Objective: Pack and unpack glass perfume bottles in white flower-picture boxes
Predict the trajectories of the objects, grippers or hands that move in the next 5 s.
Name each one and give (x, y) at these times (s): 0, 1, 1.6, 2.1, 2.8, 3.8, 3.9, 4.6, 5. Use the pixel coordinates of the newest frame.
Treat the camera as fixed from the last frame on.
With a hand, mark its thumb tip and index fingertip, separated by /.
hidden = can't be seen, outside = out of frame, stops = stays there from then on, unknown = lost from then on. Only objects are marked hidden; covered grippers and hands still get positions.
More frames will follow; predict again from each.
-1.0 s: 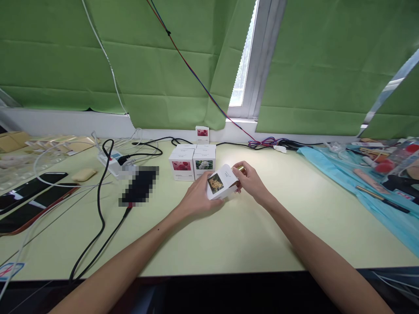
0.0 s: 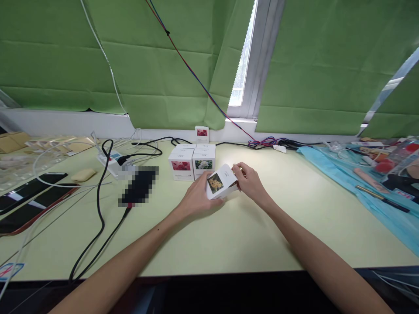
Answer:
glass perfume bottle with gold cap: (237, 174) (237, 175) (236, 174) (236, 174) (228, 179) (228, 179) (228, 179) (233, 181) (232, 181)
right hand: (233, 165)/(233, 174) (235, 165)/(230, 171) (235, 168)/(229, 171) (234, 167)/(228, 170) (231, 168)/(220, 169) (230, 168)/(221, 171) (231, 167)/(222, 172) (229, 168)/(231, 181) (228, 170)/(226, 181)

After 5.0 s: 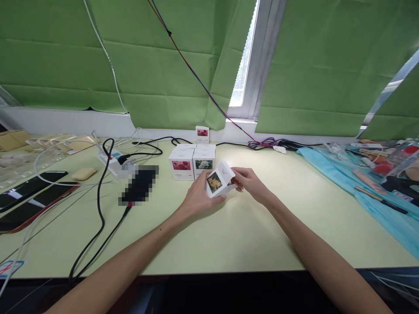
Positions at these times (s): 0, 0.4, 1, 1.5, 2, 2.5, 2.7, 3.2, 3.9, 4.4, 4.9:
right hand: (228, 170)/(226, 181) (229, 169)/(228, 176) (228, 170)/(230, 179) (229, 168)/(232, 177) (230, 169)/(230, 178) (229, 171)/(228, 179) (228, 177)/(226, 178) (230, 184)/(224, 179) stops

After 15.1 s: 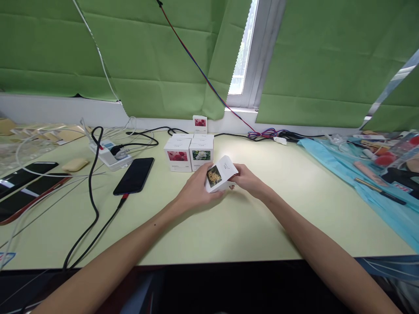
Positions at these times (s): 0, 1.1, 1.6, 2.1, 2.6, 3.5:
right hand: (224, 179)/(219, 176) (224, 179)/(218, 176) (223, 179)/(218, 176) (224, 179)/(218, 176) (224, 178)/(219, 176) (223, 165)/(221, 160)

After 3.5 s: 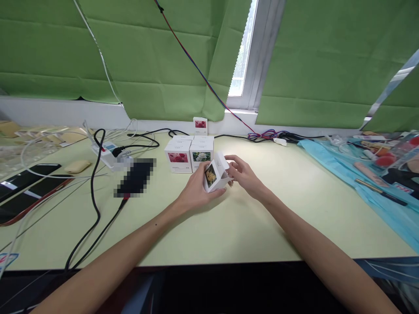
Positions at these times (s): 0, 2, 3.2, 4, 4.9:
left hand: (226, 189)/(215, 166) (216, 176)/(221, 161) unknown
right hand: (223, 166)/(221, 161) (213, 182)/(220, 160) (219, 172)/(217, 164) (222, 167)/(222, 166) (223, 165)/(222, 167)

